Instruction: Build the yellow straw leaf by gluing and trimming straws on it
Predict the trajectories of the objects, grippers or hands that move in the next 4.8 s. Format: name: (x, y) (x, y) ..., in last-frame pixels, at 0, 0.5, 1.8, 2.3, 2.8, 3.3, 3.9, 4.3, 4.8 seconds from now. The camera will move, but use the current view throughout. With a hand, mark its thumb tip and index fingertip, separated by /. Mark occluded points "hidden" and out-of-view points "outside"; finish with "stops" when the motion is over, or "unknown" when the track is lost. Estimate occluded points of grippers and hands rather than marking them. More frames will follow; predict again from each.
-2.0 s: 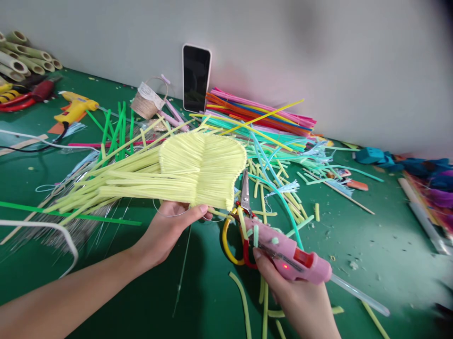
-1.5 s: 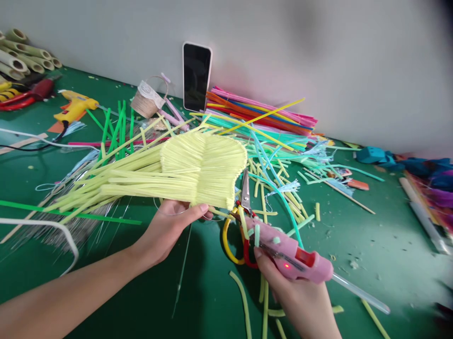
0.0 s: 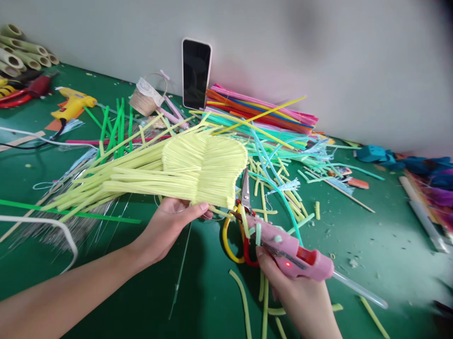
pink glue gun: (290, 250) (291, 250) (294, 249) (346, 231) (349, 246) stops
right hand: (260, 245)/(250, 232) (261, 245)/(252, 236) (260, 247)/(258, 254) (327, 232)/(353, 232) (243, 225)/(241, 225) (236, 212)/(236, 224) (242, 215)/(243, 229) (241, 220)/(237, 230) (244, 211)/(234, 219)

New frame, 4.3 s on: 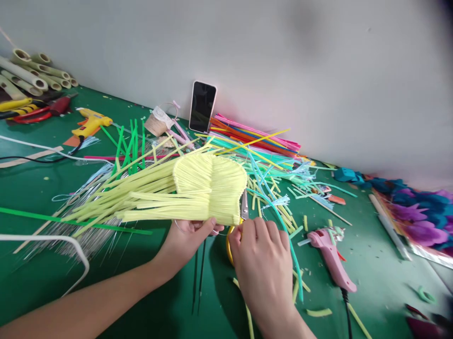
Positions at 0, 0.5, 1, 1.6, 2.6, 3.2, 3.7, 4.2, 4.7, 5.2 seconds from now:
yellow straw leaf: (210, 188) (206, 187) (213, 190) (214, 191) (211, 187) (214, 185) (207, 178) (217, 189) (226, 198) (224, 199)
left hand: (221, 218)/(219, 219) (216, 213)/(220, 217) (218, 220)/(218, 226) (220, 222)/(224, 226) (218, 218)/(220, 225) (218, 220)/(219, 221) (212, 213)/(212, 215) (220, 223)/(222, 224) (226, 235)/(230, 233) (227, 235)/(231, 228)
right hand: (243, 230)/(240, 240) (247, 222)/(238, 229) (244, 228)/(234, 237) (245, 227)/(236, 236) (245, 224)/(234, 232) (234, 230)/(232, 239) (257, 228)/(250, 243) (254, 231)/(236, 244) (252, 235)/(241, 254) (246, 238)/(239, 256)

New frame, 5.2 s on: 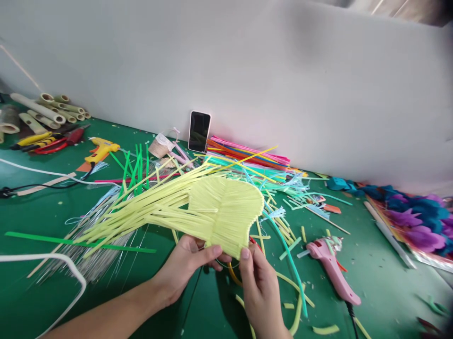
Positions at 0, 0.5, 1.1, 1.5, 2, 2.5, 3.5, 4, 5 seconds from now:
yellow straw leaf: (222, 214) (223, 211) (237, 216) (259, 269) (258, 269) (248, 265) (251, 264) (254, 268) (231, 187)
left hand: (225, 248)/(229, 242) (219, 242)/(222, 242) (220, 240)/(216, 240) (222, 274)/(220, 273) (226, 282)/(224, 279) (224, 273)/(220, 245) (219, 265)/(216, 246) (223, 269)/(220, 247) (207, 226)/(204, 236)
right hand: (243, 251)/(238, 269) (242, 247)/(235, 258) (254, 243)/(252, 236) (287, 234)/(274, 227) (266, 241)/(257, 235) (256, 242)/(251, 235) (261, 240)/(256, 235) (261, 241)/(254, 233) (290, 225)/(274, 213)

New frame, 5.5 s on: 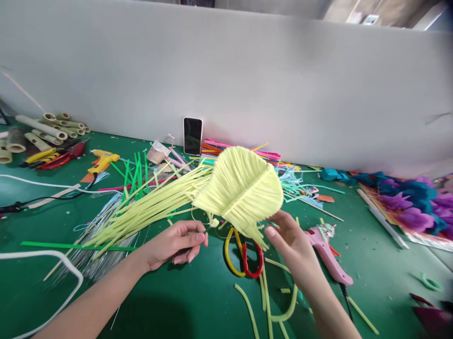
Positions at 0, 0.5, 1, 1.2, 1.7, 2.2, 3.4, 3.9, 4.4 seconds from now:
yellow straw leaf: (241, 190) (239, 218) (231, 225) (229, 227) (226, 234) (228, 229) (236, 222) (234, 223) (219, 224)
left hand: (207, 235)/(203, 247) (207, 236)/(212, 228) (205, 235)/(212, 230) (205, 240)/(211, 233) (202, 229)/(202, 231) (200, 221)/(200, 231) (206, 241)/(207, 242) (208, 243)/(208, 240) (208, 241)/(208, 229)
right hand: (267, 224)/(264, 212) (270, 222)/(260, 218) (263, 220)/(253, 220) (258, 220)/(247, 222) (256, 221)/(243, 225) (259, 218)/(248, 220) (265, 216)/(255, 219) (265, 216)/(253, 215) (252, 231)/(238, 232)

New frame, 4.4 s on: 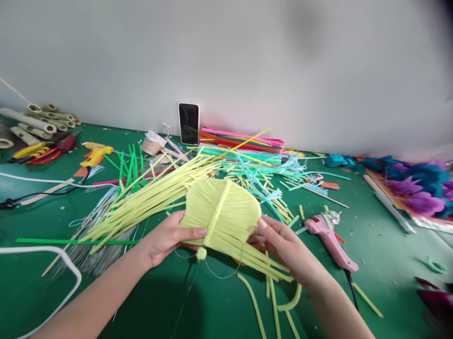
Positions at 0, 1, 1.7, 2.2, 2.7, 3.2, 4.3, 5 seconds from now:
yellow straw leaf: (220, 215) (221, 214) (222, 213) (222, 212) (191, 181) (179, 179) (182, 183) (184, 185)
scissors with red and yellow handles: (237, 258) (237, 258) (237, 258) (237, 258) (237, 258) (242, 228) (244, 249) (249, 242)
left hand: (208, 233)/(208, 220) (201, 233)/(207, 211) (205, 230)/(209, 213) (204, 224)/(207, 205) (186, 199)/(184, 185) (175, 198)/(177, 193) (184, 204)/(183, 190) (188, 206)/(185, 182)
right hand: (255, 221)/(240, 222) (243, 261)/(230, 265) (235, 278)/(223, 285) (239, 284)/(238, 308) (253, 228)/(251, 222) (243, 242)/(247, 214) (232, 270)/(230, 236) (228, 231)/(244, 233)

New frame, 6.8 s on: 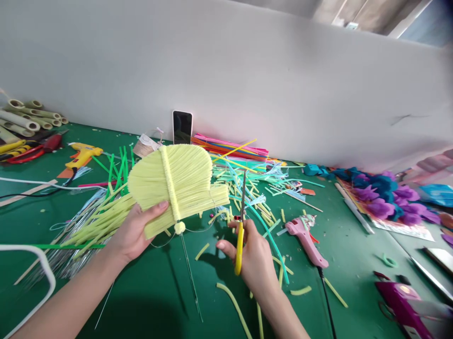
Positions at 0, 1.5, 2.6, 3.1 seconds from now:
yellow straw leaf: (171, 184) (203, 214) stops
scissors with red and yellow handles: (241, 226) (260, 225) stops
left hand: (170, 202)/(167, 181) (197, 228)/(199, 209) (196, 221)/(205, 219) (193, 219)/(201, 218)
right hand: (216, 238)/(234, 230) (244, 217)/(227, 205) (239, 221)/(219, 216) (253, 221)/(229, 204)

